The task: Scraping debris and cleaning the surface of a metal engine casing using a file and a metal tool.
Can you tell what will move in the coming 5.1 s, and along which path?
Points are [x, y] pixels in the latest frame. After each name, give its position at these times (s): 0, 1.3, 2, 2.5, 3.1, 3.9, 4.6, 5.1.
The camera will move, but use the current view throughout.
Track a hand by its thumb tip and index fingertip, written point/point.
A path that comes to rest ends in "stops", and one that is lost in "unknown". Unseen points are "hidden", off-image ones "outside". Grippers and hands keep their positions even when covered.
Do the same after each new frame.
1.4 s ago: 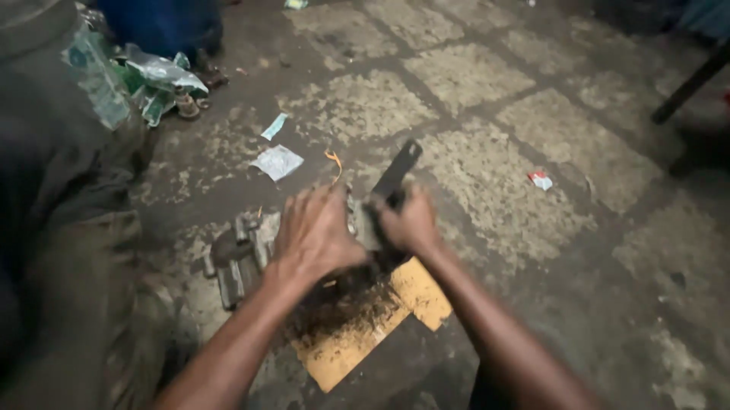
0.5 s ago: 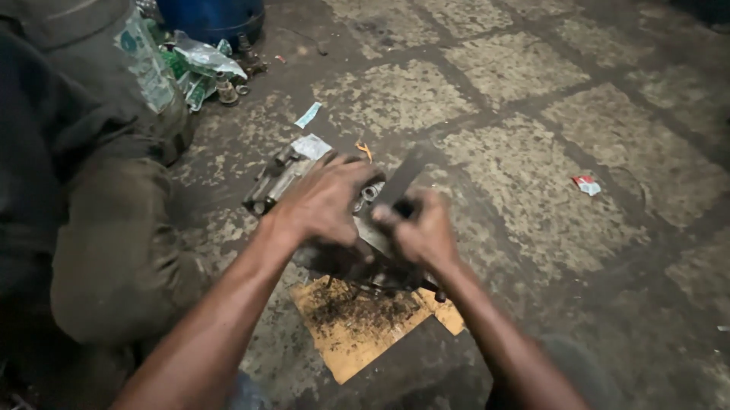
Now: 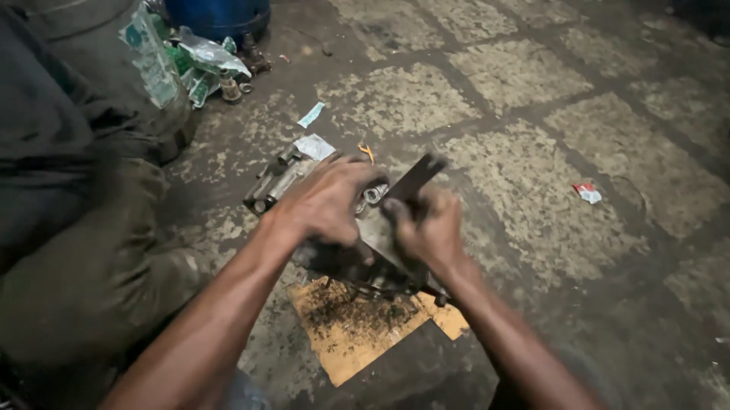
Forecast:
flat metal scraper blade: [411, 184] [409, 196] [412, 209] [467, 180] [486, 183] [495, 189] [500, 185] [500, 184]
left hand: [356, 253]/[378, 182] [367, 261]/[394, 187] [365, 260]/[387, 200] [365, 262]/[389, 179] [362, 263]/[389, 175] [341, 234]/[373, 169] [353, 256]/[374, 164] [361, 252]/[371, 167]
right hand: [392, 202]/[387, 201] [393, 216]/[393, 211] [397, 225]/[393, 227] [432, 197]/[433, 193] [457, 200]/[458, 210] [488, 180]/[469, 192] [494, 178]/[483, 184] [502, 179]/[484, 184]

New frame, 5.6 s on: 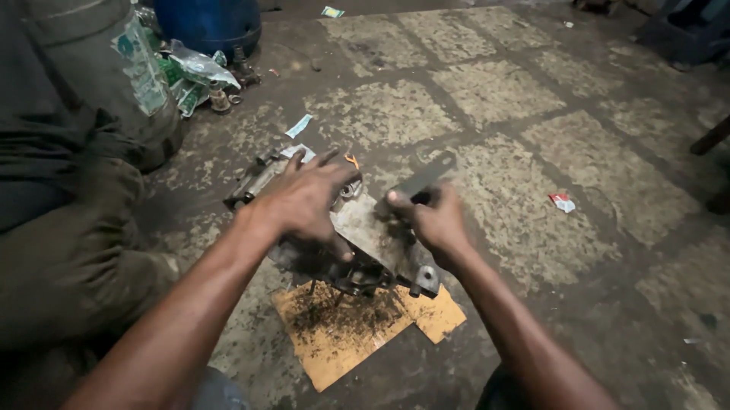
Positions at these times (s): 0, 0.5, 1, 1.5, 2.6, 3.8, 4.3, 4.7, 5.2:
flat metal scraper blade: [417, 183] [402, 193] [393, 197] [404, 186] [408, 206] [398, 218] [447, 193] [430, 201] [401, 195]
left hand: [338, 260]/[353, 172] [342, 261]/[359, 176] [345, 256]/[356, 178] [349, 258]/[367, 168] [345, 249]/[364, 173] [317, 227]/[357, 175] [370, 182]/[365, 174] [367, 181]/[366, 162] [362, 185]/[360, 159]
right hand: [391, 195]/[396, 198] [373, 207]/[379, 209] [363, 216]/[372, 214] [374, 203]/[396, 197] [383, 215]/[383, 214] [384, 226]/[388, 233] [425, 194]/[427, 218] [413, 200]/[421, 228] [388, 209]/[387, 229]

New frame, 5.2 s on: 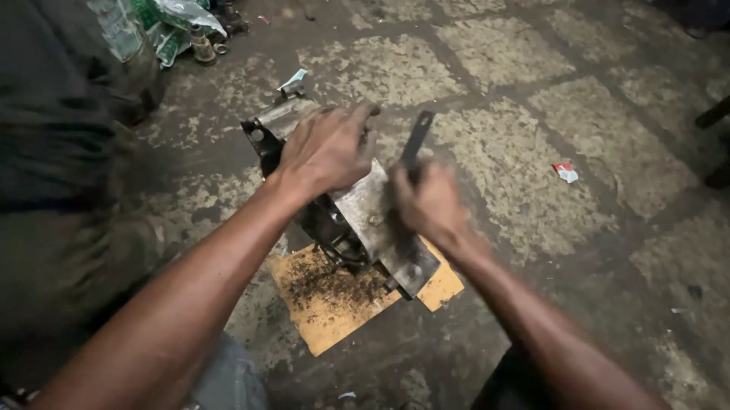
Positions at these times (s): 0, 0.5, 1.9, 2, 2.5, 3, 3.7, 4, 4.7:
flat metal scraper blade: [412, 150] [427, 146] [461, 163] [477, 159] [459, 165] [410, 200] [420, 186] [412, 193] [448, 182]
left hand: [371, 138]/[367, 109] [376, 140]/[375, 114] [383, 155]/[361, 140] [383, 154]/[362, 143] [381, 154]/[362, 135] [386, 154]/[362, 144] [388, 158]/[365, 139] stops
right hand: [397, 165]/[395, 188] [408, 153]/[407, 180] [434, 171]/[438, 181] [448, 169]/[450, 177] [447, 166]/[445, 169] [407, 211]/[411, 208] [418, 204]/[406, 209] [404, 210]/[399, 206] [439, 201]/[447, 196]

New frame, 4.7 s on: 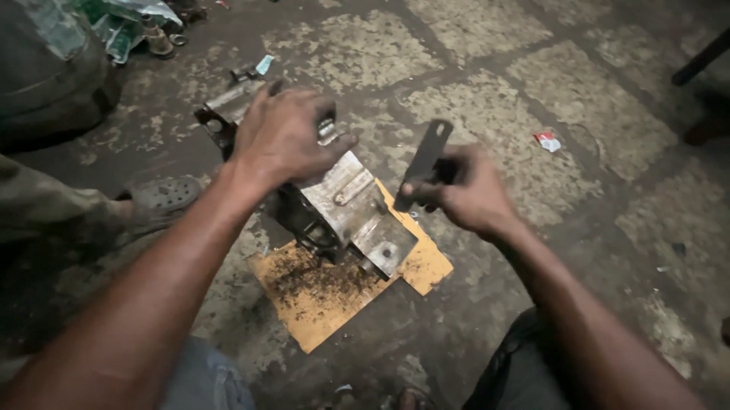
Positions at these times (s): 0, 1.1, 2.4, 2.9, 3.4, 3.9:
metal engine casing: [305, 180] [310, 180] [304, 161] [297, 159] [298, 160] [289, 162]
flat metal scraper blade: [422, 165] [451, 151] [385, 229] [391, 209] [391, 214] [399, 192]
left hand: [355, 148]/[330, 127] [359, 140]/[332, 110] [361, 132]/[339, 102] [359, 114]/[325, 103] [355, 116]/[328, 105] [331, 107]/[302, 104]
right hand: [414, 187]/[422, 181] [426, 172]/[431, 178] [374, 239]/[374, 217] [379, 210]/[384, 197] [383, 224]/[379, 206] [389, 202]/[387, 177]

